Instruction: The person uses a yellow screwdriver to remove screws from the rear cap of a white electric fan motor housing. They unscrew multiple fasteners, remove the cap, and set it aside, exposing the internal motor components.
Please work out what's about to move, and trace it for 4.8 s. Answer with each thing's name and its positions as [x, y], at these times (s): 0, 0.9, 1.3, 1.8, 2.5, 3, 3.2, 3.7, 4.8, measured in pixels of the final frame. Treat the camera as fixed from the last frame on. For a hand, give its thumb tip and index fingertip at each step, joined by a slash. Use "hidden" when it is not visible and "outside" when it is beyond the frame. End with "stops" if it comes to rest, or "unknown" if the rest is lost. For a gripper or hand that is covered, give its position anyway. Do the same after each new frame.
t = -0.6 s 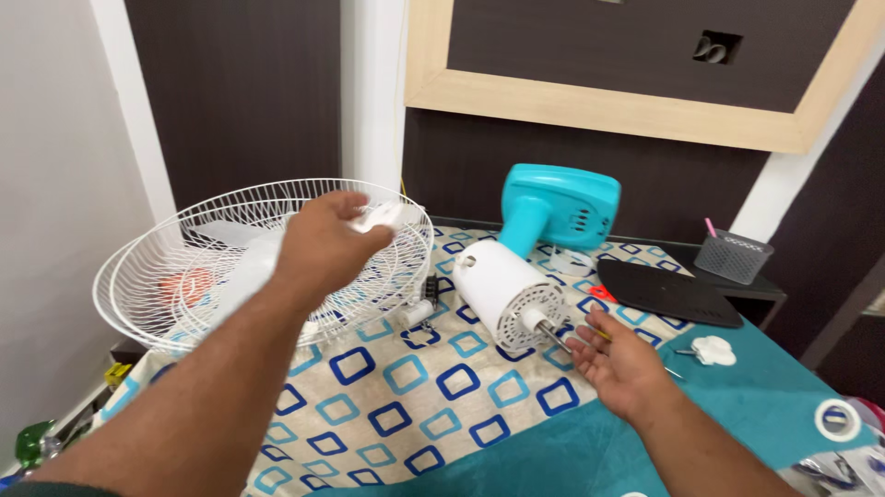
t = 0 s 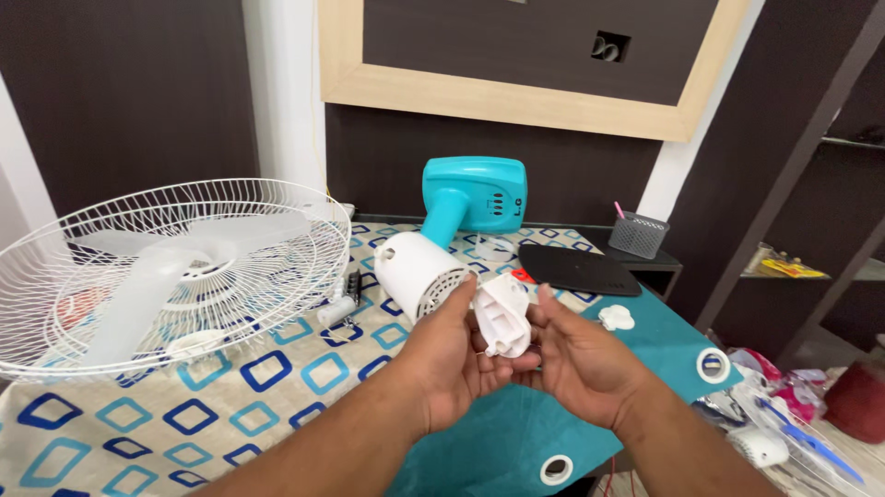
white plastic mounting bracket: [503, 315] [539, 326] [530, 304] [507, 267] [493, 254] [479, 274] [478, 278] [474, 263] [485, 252]
left hand: [466, 280]/[519, 315] [509, 302]/[490, 241] [480, 327]/[460, 265] [455, 322]/[442, 268] [452, 325]/[442, 273] [454, 323]/[446, 271] [454, 321]/[446, 270] [443, 322]/[429, 268] [447, 305]/[432, 273]
right hand: [544, 287]/[494, 307] [556, 315]/[531, 321] [548, 303]/[525, 305] [517, 267]/[511, 265] [495, 257]/[501, 248] [479, 269]/[486, 266] [480, 271]/[480, 273] [480, 282]/[460, 284] [474, 259]/[472, 272]

